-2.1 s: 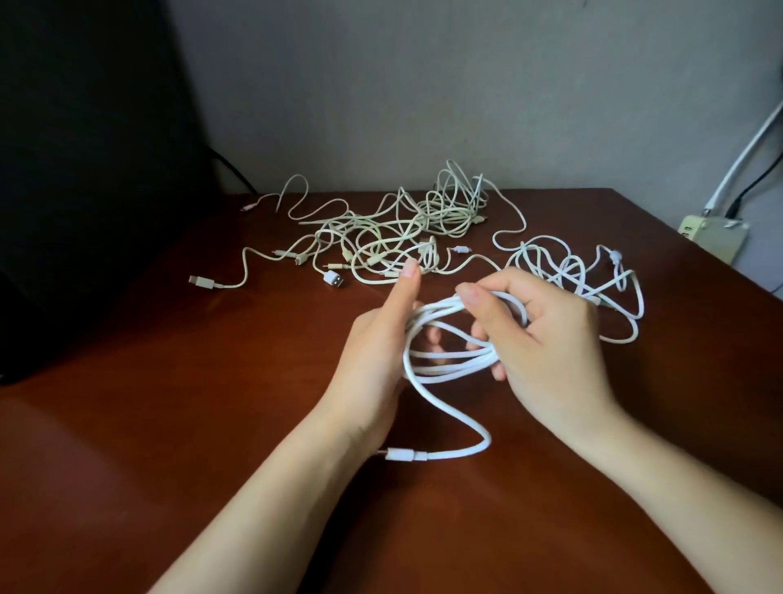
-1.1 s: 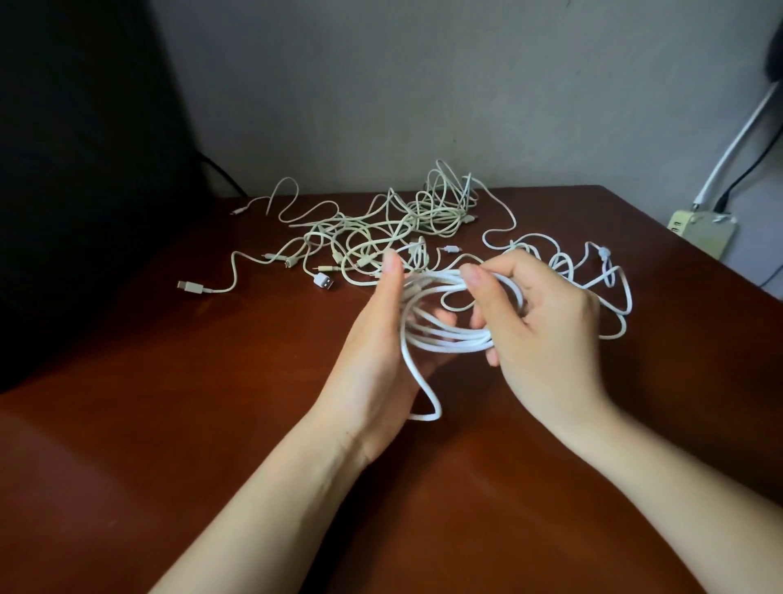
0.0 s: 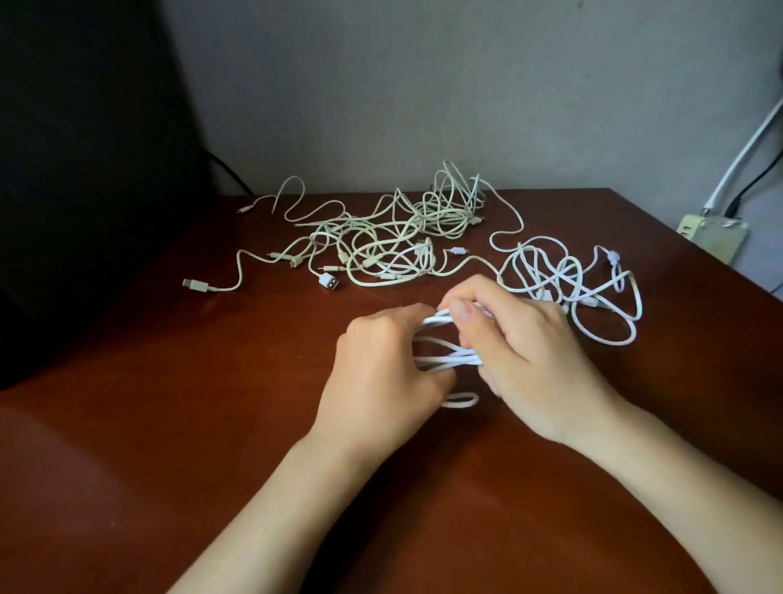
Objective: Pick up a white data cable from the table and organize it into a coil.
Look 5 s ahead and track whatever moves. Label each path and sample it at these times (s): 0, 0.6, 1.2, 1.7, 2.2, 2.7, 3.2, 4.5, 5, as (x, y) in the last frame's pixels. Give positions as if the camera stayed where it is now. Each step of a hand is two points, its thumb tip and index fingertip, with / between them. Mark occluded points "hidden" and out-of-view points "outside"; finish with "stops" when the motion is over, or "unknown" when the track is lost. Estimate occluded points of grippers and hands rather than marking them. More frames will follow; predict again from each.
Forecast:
thick white data cable: (447, 347) (493, 307) (490, 308) (524, 278) (503, 309) (466, 350) (503, 284) (463, 366) (471, 373)
left hand: (447, 364)/(455, 337) (449, 333)/(457, 327) (399, 271)/(412, 301) (522, 364)/(491, 384) (540, 381)/(507, 412) (426, 267)/(418, 290) (471, 310)/(465, 340) (436, 301)/(421, 334) (481, 340)/(491, 342)
right hand: (462, 297)/(449, 324) (505, 239)/(522, 270) (545, 227)/(509, 286) (568, 213)/(553, 273) (507, 252)/(540, 300) (462, 276)/(498, 344) (543, 230)/(522, 290) (467, 296)/(485, 351) unknown

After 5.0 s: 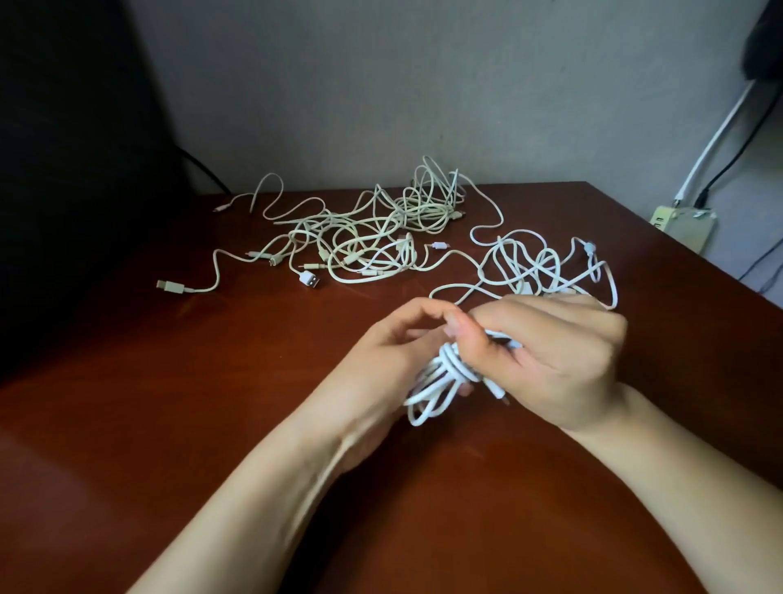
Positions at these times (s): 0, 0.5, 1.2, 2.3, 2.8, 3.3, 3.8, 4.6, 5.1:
thick white data cable: (453, 365) (467, 344) (469, 370) (398, 312) (387, 301) (385, 292) (411, 296) (415, 280) (430, 286)
left hand: (462, 332)/(472, 334) (469, 305)/(492, 344) (462, 355)/(487, 393) (397, 276)/(428, 323) (394, 258)/(395, 307) (391, 243)/(409, 288) (407, 269)/(401, 336) (411, 276)/(414, 309) (425, 287)/(414, 317)

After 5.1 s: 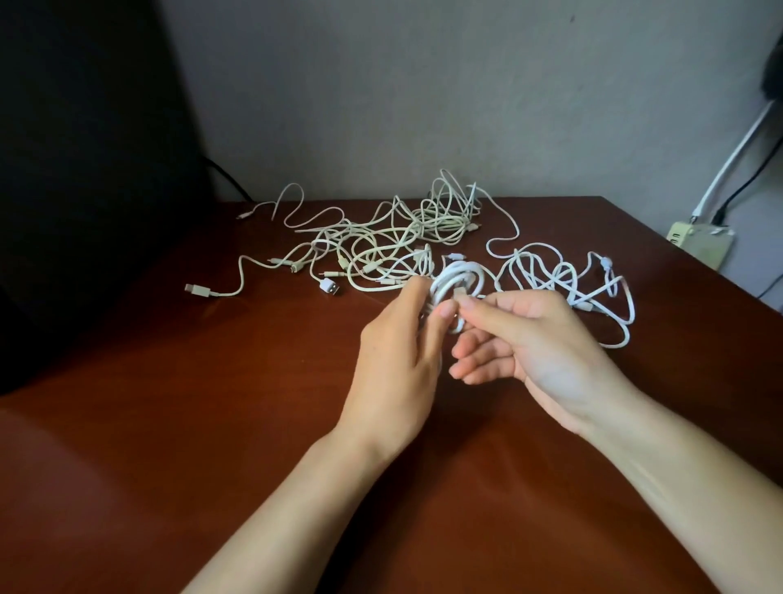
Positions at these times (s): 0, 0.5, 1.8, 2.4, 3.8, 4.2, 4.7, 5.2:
thick white data cable: (453, 296) (455, 307) (454, 336) (457, 342) (444, 336) (460, 309) (449, 314) (444, 312)
left hand: (447, 298)/(436, 326) (462, 298)/(471, 300) (474, 332)/(475, 314) (481, 343)/(464, 309) (435, 293)/(450, 308) (414, 279)/(452, 291) (417, 284)/(437, 310) (409, 279)/(427, 297)
right hand: (453, 296)/(448, 326) (451, 293)/(453, 268) (452, 326)/(448, 277) (458, 326)/(451, 307) (443, 322)/(429, 308) (472, 292)/(448, 296) (453, 302)/(444, 319) (451, 303)/(428, 286)

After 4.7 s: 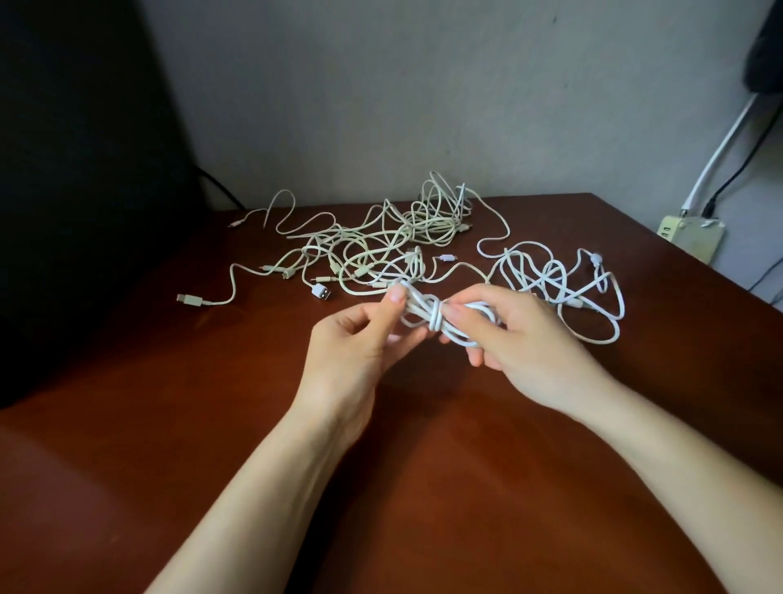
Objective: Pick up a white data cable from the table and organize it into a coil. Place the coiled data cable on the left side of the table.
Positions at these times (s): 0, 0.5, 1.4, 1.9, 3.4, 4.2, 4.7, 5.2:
thick white data cable: (437, 316) (431, 314) (427, 320) (429, 319) (200, 306) (141, 327) (121, 348) (121, 348)
white data cable with kinks: (283, 268) (283, 268) (283, 268) (283, 268) (283, 268) (283, 268) (265, 267) (305, 200)
left hand: (403, 287)/(426, 312) (395, 283)/(414, 300) (404, 283)/(429, 303) (419, 311)/(407, 314) (189, 299)/(172, 280) (129, 324)/(104, 295) (264, 291)/(250, 281) (270, 150)/(272, 120)
right hand: (441, 304)/(433, 320) (438, 305)/(415, 289) (438, 321)/(426, 286) (439, 306)/(431, 339) (212, 279)/(206, 263) (170, 306)/(164, 282) (292, 264)/(274, 272) (360, 247)/(348, 209)

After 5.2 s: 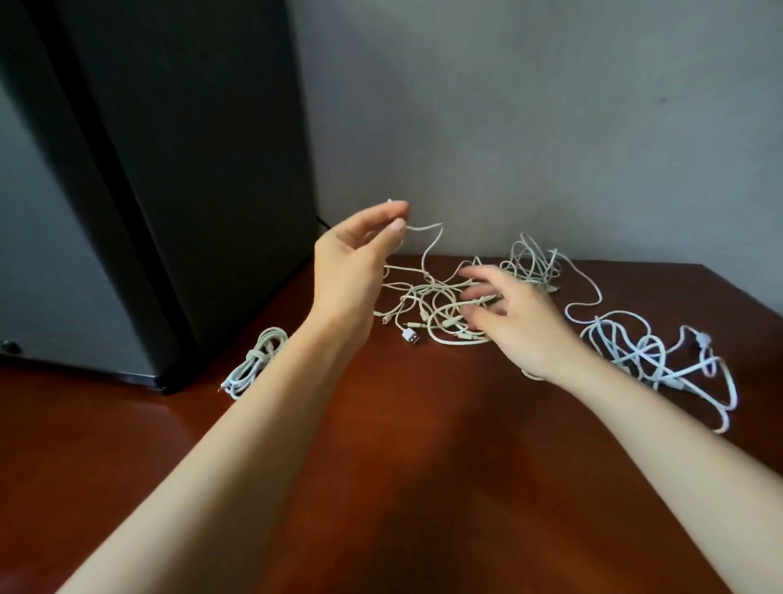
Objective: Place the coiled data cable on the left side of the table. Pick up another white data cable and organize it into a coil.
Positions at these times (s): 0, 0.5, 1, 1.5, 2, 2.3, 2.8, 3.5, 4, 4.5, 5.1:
white data cable with kinks: (426, 267) (581, 221) (673, 248) (534, 364) (547, 390) (532, 368) (544, 375) (550, 354) (577, 359) (558, 399) (558, 406)
left hand: (401, 225)/(406, 203) (475, 172)/(486, 139) (443, 283)/(450, 262) (458, 357)/(456, 349) (518, 397)/(506, 375) (457, 367)/(430, 355) (440, 352)/(441, 362) (407, 318)/(413, 319) (473, 342)/(476, 343) (450, 336)/(449, 334) (481, 347)/(513, 360)
right hand: (458, 304)/(451, 270) (478, 274)/(468, 271) (642, 215)/(621, 219) (548, 400)/(542, 327) (527, 403)/(517, 375) (550, 370)/(542, 336) (603, 337)/(601, 300) (533, 424)/(517, 410) (612, 333)/(649, 269) (533, 394)/(528, 373) (540, 396)/(536, 405)

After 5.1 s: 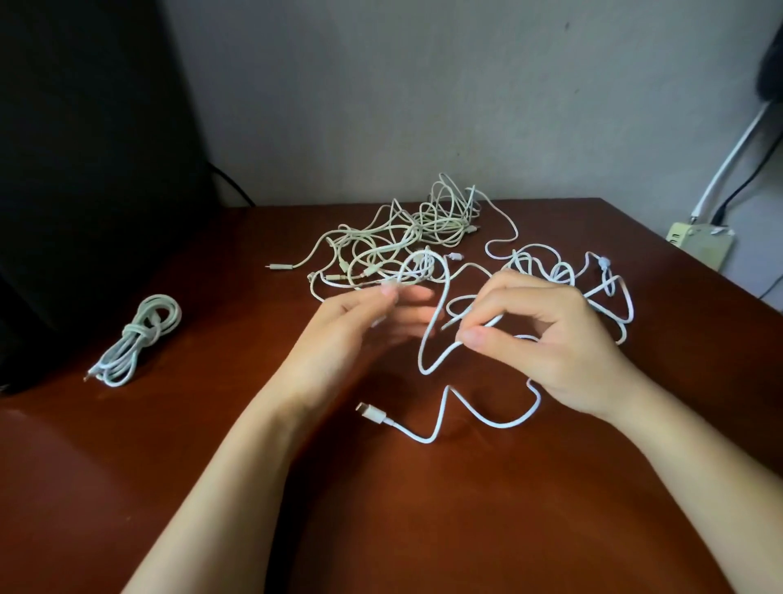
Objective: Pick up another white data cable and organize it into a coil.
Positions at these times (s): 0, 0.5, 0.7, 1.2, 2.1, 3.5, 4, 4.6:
white data cable with kinks: (477, 336) (493, 350) (491, 354) (469, 379) (446, 365) (421, 383) (438, 363) (445, 362)
left hand: (397, 286)/(432, 297) (456, 334)/(494, 320) (450, 344)/(495, 333) (443, 360)/(490, 365) (378, 274)/(404, 272) (377, 294)/(404, 299) (475, 364)/(481, 344) (459, 351)/(489, 349)
right hand: (459, 328)/(457, 338) (476, 291)/(487, 271) (464, 291)/(469, 307) (431, 350)/(457, 360) (432, 348)/(428, 340) (433, 335)/(428, 342) (468, 294)/(465, 297) (466, 292)/(478, 306)

